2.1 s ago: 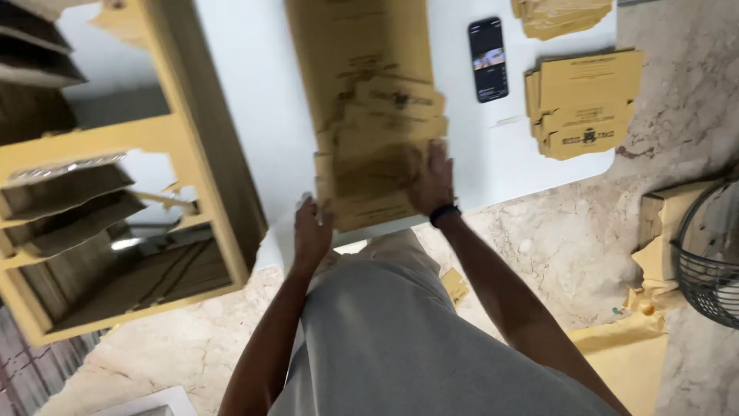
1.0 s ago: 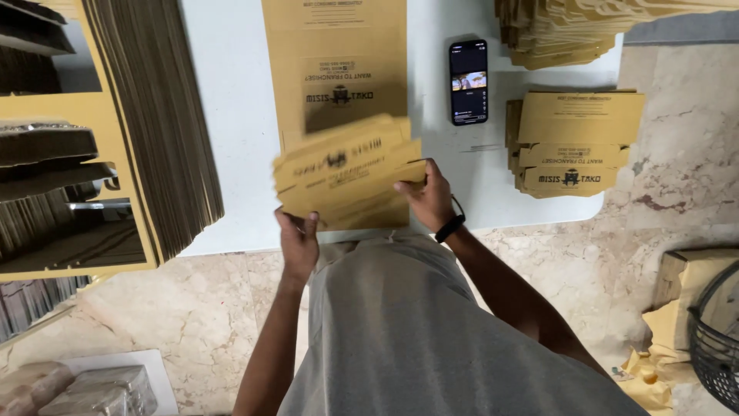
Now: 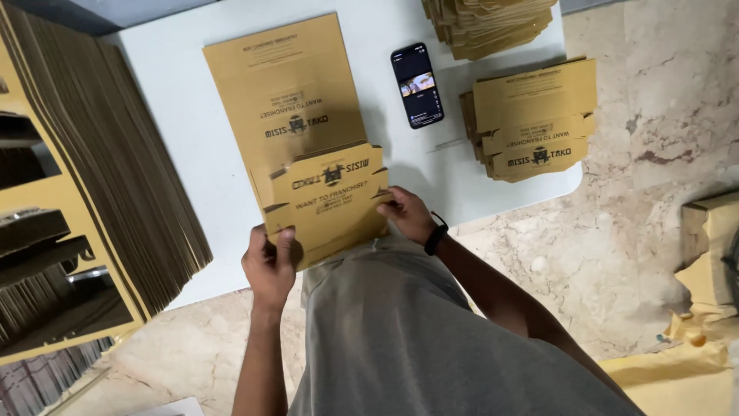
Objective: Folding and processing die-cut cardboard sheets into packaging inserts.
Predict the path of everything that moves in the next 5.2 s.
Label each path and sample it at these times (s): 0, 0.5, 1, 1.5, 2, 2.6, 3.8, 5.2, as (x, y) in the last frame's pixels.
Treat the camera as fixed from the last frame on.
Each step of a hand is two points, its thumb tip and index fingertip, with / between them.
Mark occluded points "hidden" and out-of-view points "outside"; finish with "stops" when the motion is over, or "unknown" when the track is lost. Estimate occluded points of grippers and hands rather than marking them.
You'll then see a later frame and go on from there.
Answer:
bunch of die-cut printed cardboard blanks: (327, 205) (392, 222) (557, 120) (533, 118) stops
batch of large die-cut cardboard sheets: (291, 116) (291, 116) (291, 116) (291, 116) (298, 134) (290, 131) (289, 121) (289, 147)
left hand: (292, 231)/(284, 231) (371, 207)/(372, 197) (377, 360)/(416, 330) (349, 321)/(361, 322) (289, 249)/(276, 241) (272, 245)/(270, 241) (247, 158)/(240, 170) (298, 278)/(258, 232)
right hand: (377, 207)/(379, 193) (418, 233)/(420, 225) (554, 157)/(556, 147) (491, 187)/(493, 198) (377, 227)/(387, 213) (373, 223)/(383, 214) (363, 126)/(370, 143) (376, 259)/(375, 209)

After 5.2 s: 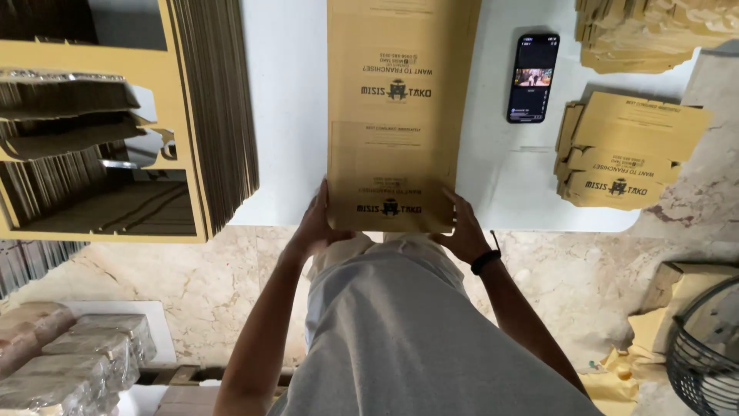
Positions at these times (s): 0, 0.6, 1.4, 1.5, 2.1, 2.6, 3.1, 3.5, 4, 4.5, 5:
batch of large die-cut cardboard sheets: (397, 98) (389, 101) (383, 85) (381, 84) (388, 77) (388, 67) (382, 73) (387, 72) (387, 73) (387, 65) (393, 67)
left hand: (357, 235)/(325, 174) (336, 190)/(329, 187) (342, 176)/(335, 184) (346, 172)/(338, 176) (345, 173)/(337, 177) (341, 183)/(329, 184) (344, 184)/(338, 187) (349, 192)/(340, 188) (342, 175)/(321, 171) (338, 172)/(329, 174) (337, 175)/(331, 181)
right hand: (431, 237)/(446, 188) (414, 215)/(414, 190) (345, 160)/(349, 179) (335, 179)/(352, 195) (347, 185)/(352, 196) (354, 189)/(365, 201) (361, 191)/(364, 195) (352, 182)/(349, 192) (346, 187)/(363, 201) (338, 183)/(354, 192) (352, 185)/(357, 195)

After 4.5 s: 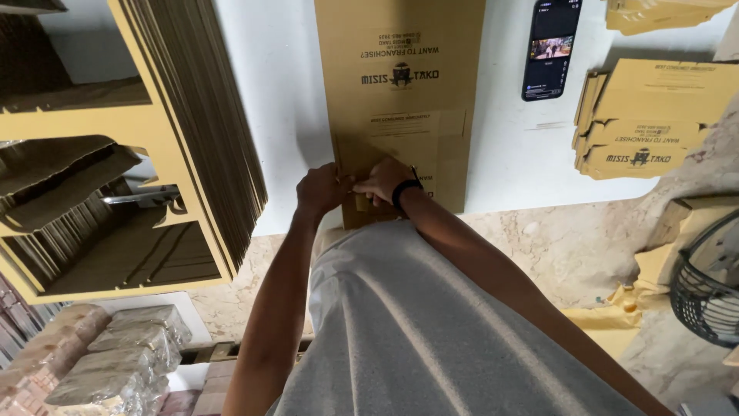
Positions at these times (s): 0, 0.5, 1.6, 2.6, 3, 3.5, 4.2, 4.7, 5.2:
left hand: (349, 178)/(339, 179) (349, 180)/(342, 186) (350, 179)/(345, 192) (367, 203)/(338, 191) (378, 216)/(360, 190) (450, 150)/(407, 95) (458, 170)/(421, 120) (447, 170)/(419, 120) (451, 172)/(428, 123)
right hand: (351, 190)/(368, 196) (363, 184)/(370, 193) (368, 178)/(368, 187) (366, 176)/(376, 189) (459, 185)/(450, 186) (443, 179)/(444, 194) (454, 168)/(459, 167) (447, 181)/(455, 176) (451, 168)/(455, 161)

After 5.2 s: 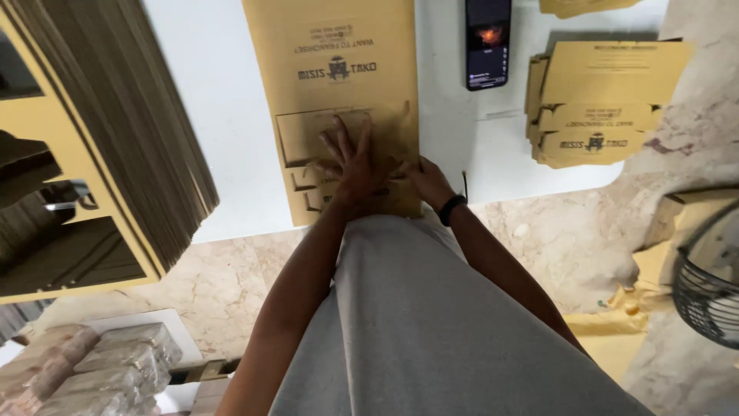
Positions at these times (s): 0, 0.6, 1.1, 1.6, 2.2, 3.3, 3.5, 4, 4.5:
batch of large die-cut cardboard sheets: (339, 81) (338, 81) (340, 82) (338, 83) (339, 88) (357, 93) (356, 91) (405, 101) outside
bunch of die-cut printed cardboard blanks: hidden hidden (348, 162) (350, 161) (350, 158) (577, 193) (633, 124) (604, 112) (604, 112)
left hand: (394, 163)/(366, 114) (383, 191)/(377, 126) (381, 164)/(385, 127) (364, 199)/(375, 170) (365, 205)/(359, 195) (361, 197)/(362, 182) (360, 209)/(356, 202) (368, 198)/(369, 185) unknown
right hand: (396, 159)/(406, 155) (403, 152)/(401, 157) (407, 142)/(406, 156) (413, 137)/(405, 149) (374, 200)/(379, 198) (596, 237)/(600, 234) (654, 169)/(657, 166) (702, 163)/(695, 171) (411, 231)/(455, 171)

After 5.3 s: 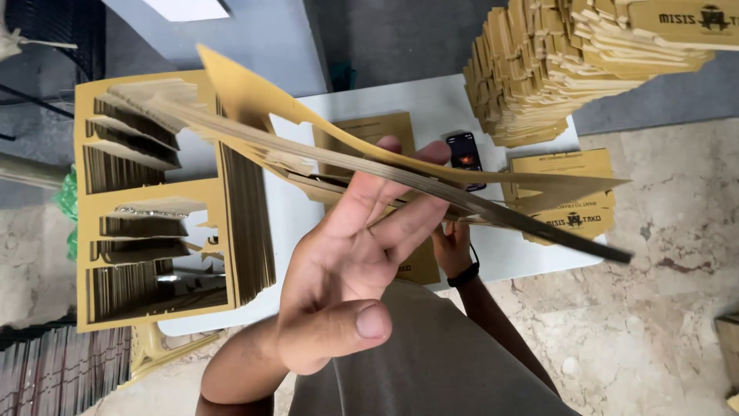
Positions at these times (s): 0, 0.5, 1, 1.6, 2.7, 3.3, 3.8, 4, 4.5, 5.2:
batch of large die-cut cardboard sheets: (352, 162) (366, 141) (363, 162) (380, 204) (385, 221) (380, 236) (379, 241) (380, 242) (374, 244) (372, 246)
left hand: (387, 320)/(380, 160) (363, 286)/(349, 115) (463, 228)/(439, 179) (397, 217)/(407, 205) (399, 244)/(390, 233) (390, 250)/(385, 237) (392, 255)/(388, 243) (403, 253)/(386, 230) (390, 256)/(395, 253) (381, 248)/(379, 232)
right hand: (429, 218)/(436, 189) (439, 225)/(440, 218) (467, 248)/(474, 245) (430, 259)/(434, 243) (483, 293)/(495, 279) (494, 305)/(504, 292) (504, 313)/(502, 292) (486, 304)/(492, 285) (500, 308)/(499, 293) (514, 300)/(512, 290)

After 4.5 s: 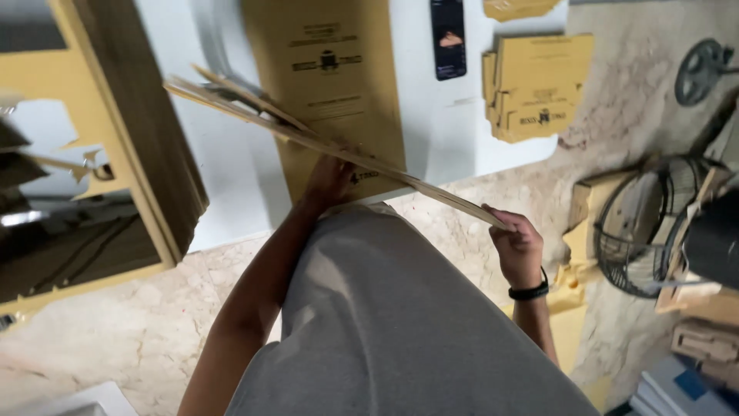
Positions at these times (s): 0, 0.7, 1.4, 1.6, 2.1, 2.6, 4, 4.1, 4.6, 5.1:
batch of large die-cut cardboard sheets: (341, 153) (339, 156) (352, 150) (353, 149) (348, 162) (353, 161) (349, 169) (354, 163) (347, 158) (340, 157)
left hand: (354, 162)/(359, 158) (348, 156)/(344, 134) (345, 157)/(354, 149) (344, 160)/(353, 147) (339, 166)/(352, 154) (364, 182)/(355, 154) (344, 163)/(354, 135) (345, 167)/(356, 147) (342, 164)/(349, 143) (346, 160)/(344, 139)
right hand: (491, 226)/(493, 212) (499, 215)/(500, 206) (523, 193)/(524, 187) (519, 187)/(518, 182) (532, 176)/(531, 170) (564, 183)/(563, 179) (509, 211)/(508, 213) (521, 210)/(521, 208) (502, 182)/(498, 180) (499, 211)/(495, 211)

